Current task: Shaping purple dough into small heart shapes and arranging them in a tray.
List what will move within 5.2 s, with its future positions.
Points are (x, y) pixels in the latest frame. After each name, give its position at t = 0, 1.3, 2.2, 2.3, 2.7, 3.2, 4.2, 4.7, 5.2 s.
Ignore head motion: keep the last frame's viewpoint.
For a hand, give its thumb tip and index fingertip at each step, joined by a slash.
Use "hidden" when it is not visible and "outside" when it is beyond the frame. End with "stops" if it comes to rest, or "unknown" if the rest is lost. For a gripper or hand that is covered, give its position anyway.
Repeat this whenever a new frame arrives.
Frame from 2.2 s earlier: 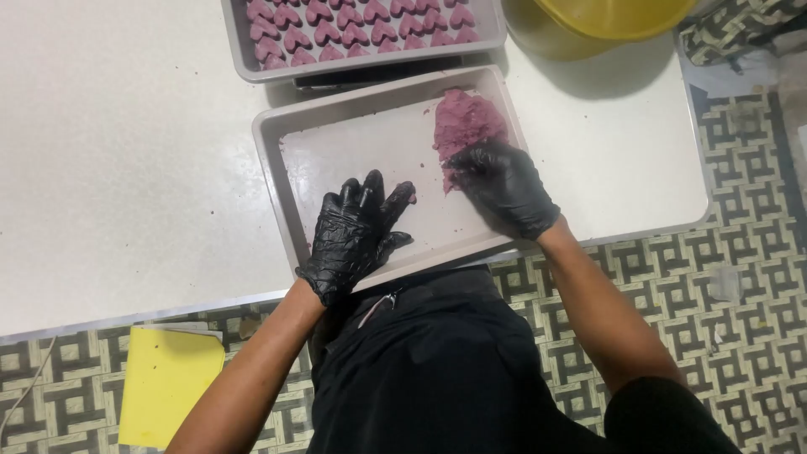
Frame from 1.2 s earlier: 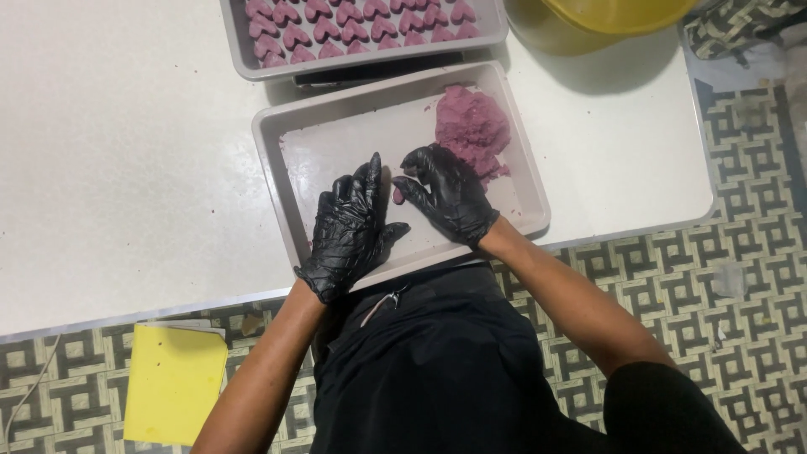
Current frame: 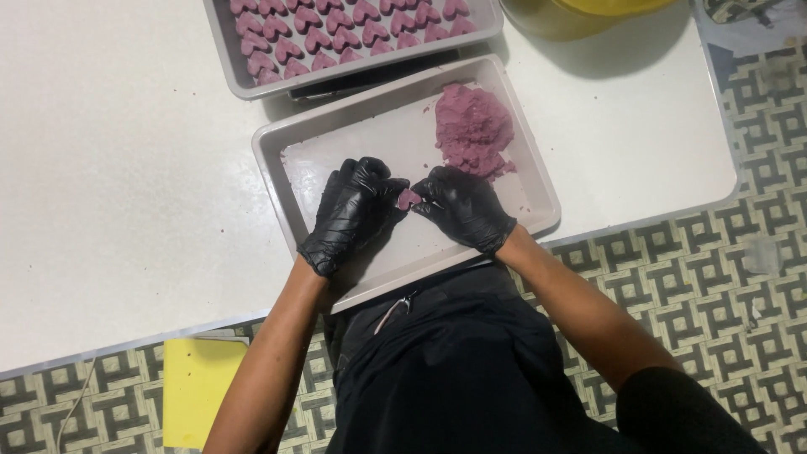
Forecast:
metal heart-shaped cutter: (407, 199) (408, 197) (370, 155) (370, 155) (375, 158) (371, 156) (361, 147) (368, 154) (401, 187)
purple dough heart: (407, 199) (410, 197) (405, 201) (405, 201) (409, 206) (400, 204) outside outside outside
left hand: (403, 203)/(388, 175) (407, 210)/(405, 192) (376, 165)/(361, 136) (377, 164)/(362, 137) (381, 165)/(365, 139) (375, 166)/(361, 134) (368, 158)/(354, 133) (369, 168)/(361, 140) (392, 187)/(394, 179)
right hand: (420, 204)/(419, 196) (419, 193)/(420, 192) (409, 210)/(393, 184) (408, 208)/(392, 184) (410, 212)/(399, 197) (397, 209)/(391, 197) outside outside unknown

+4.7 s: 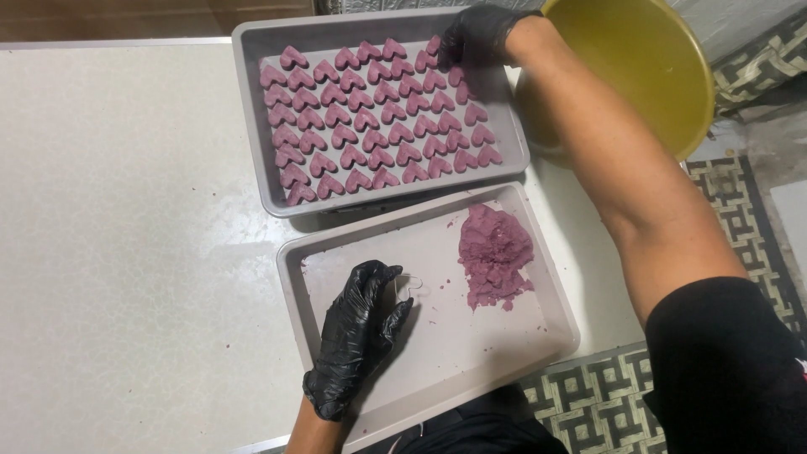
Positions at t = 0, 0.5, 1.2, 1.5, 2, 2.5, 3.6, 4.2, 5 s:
metal heart-shaped cutter: (406, 286) (439, 323) (412, 288) (413, 294) (419, 300) (422, 299) (420, 299) (414, 297) (421, 301)
purple dough heart: (456, 76) (478, 107) hidden hidden hidden hidden hidden hidden hidden
handful of purple dough: hidden hidden hidden hidden (498, 288) (495, 296) (499, 308) (488, 327) (472, 294)
left hand: (405, 300)/(400, 271) (429, 322)/(431, 314) (417, 307)/(408, 281) (416, 305)/(407, 283) (421, 314)/(413, 290) (419, 312)/(410, 291) (419, 313)/(410, 289) (402, 311)/(398, 294) (409, 320)/(406, 303)

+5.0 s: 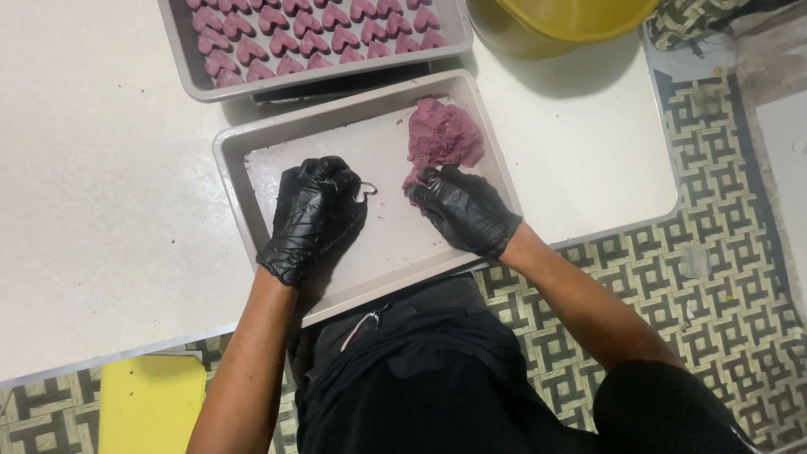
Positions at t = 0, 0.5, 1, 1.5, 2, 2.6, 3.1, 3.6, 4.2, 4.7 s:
handful of purple dough: (416, 183) (453, 211) (472, 189) (454, 199) (453, 175) (479, 190) (470, 165) (459, 173) (450, 172) (451, 171)
right hand: (418, 210)/(409, 188) (443, 246)/(437, 206) (467, 195)/(468, 186) (443, 204)/(443, 188) (427, 197)/(429, 171) (470, 208)/(471, 182) (446, 207)/(441, 168) (447, 200)/(437, 159) (442, 186)/(451, 160) (455, 180)/(456, 162)

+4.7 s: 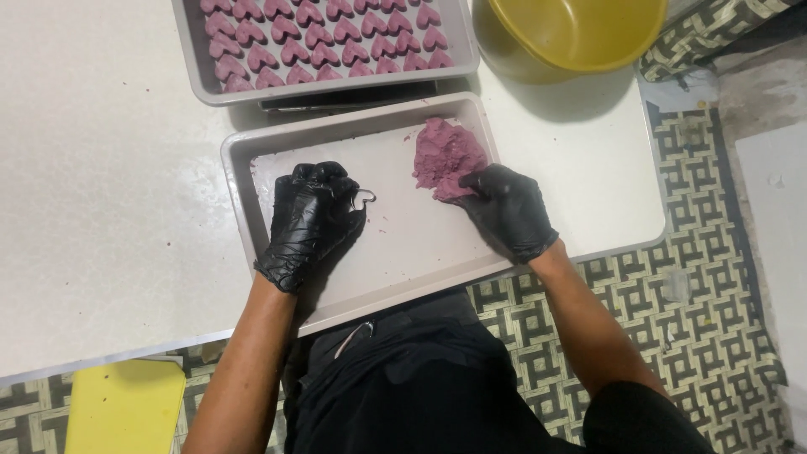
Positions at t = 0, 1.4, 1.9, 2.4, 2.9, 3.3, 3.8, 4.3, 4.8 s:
metal heart-shaped cutter: (364, 199) (373, 208) (376, 210) (380, 214) (381, 214) (381, 217) stops
small piece of purple dough: hidden hidden (448, 197) (418, 202) (420, 203) (405, 206) (390, 213) (381, 218) (380, 220)
left hand: (359, 216)/(346, 201) (362, 230)/(364, 205) (365, 228)/(367, 207) (369, 238)/(371, 210) (370, 237)/(371, 210) (380, 237)/(376, 199) (374, 235)/(373, 197) (377, 240)/(374, 190) (371, 239)/(372, 199)
right hand: (457, 197)/(460, 180) (476, 191)/(469, 203) (467, 197)/(447, 180) (415, 210)/(409, 189) (421, 201)/(417, 188) (399, 212)/(398, 185) (383, 222)/(380, 198) (374, 220)/(371, 209) (377, 217)/(369, 207)

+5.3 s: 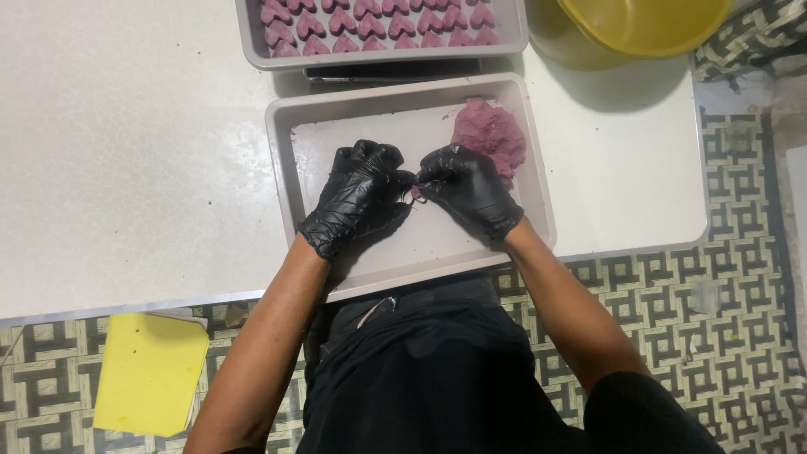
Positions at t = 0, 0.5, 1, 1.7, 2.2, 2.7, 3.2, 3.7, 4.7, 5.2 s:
left hand: (410, 214)/(412, 166) (406, 213)/(402, 186) (404, 193)/(396, 179) (377, 162)/(354, 168) (393, 183)/(378, 181) (401, 197)/(395, 197) (396, 191)/(387, 180) (369, 179)/(382, 149) (406, 205)/(405, 192) (409, 192)/(411, 181)
right hand: (415, 191)/(410, 178) (420, 193)/(414, 170) (413, 197)/(408, 184) (416, 198)/(412, 173) (421, 190)/(412, 187) (416, 194)/(408, 181) (409, 198)/(400, 186) (410, 204)/(399, 196) (431, 191)/(425, 179) (421, 192)/(416, 177)

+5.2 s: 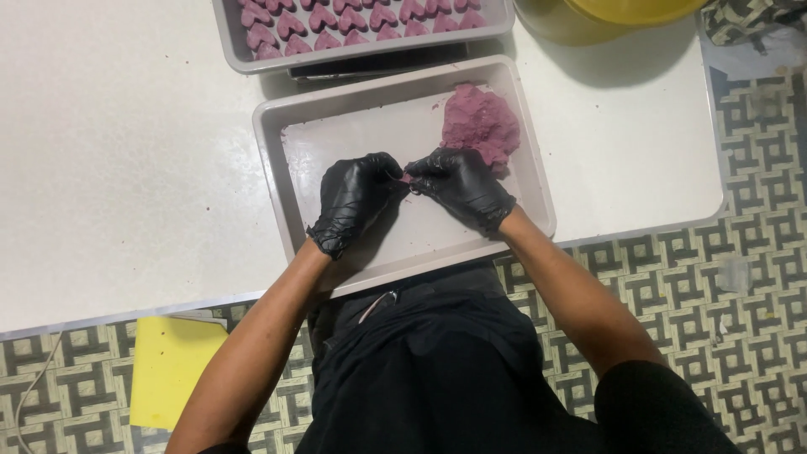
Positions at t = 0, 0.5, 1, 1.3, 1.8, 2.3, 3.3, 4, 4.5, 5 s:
left hand: (401, 184)/(403, 173) (415, 235)/(411, 168) (418, 231)/(404, 169) (409, 242)/(401, 190) (398, 236)/(400, 198) (394, 237)/(400, 192) (410, 246)/(413, 183) (396, 218)/(389, 189) (399, 228)/(399, 188) (412, 224)/(395, 175)
right hand: (406, 183)/(400, 169) (421, 188)/(418, 169) (413, 192)/(413, 167) (406, 187)/(402, 168) (398, 184)/(398, 175) (408, 175)/(401, 165) (415, 192)/(411, 182) (390, 192)/(379, 171) (418, 178)/(399, 142) (416, 176)/(411, 146)

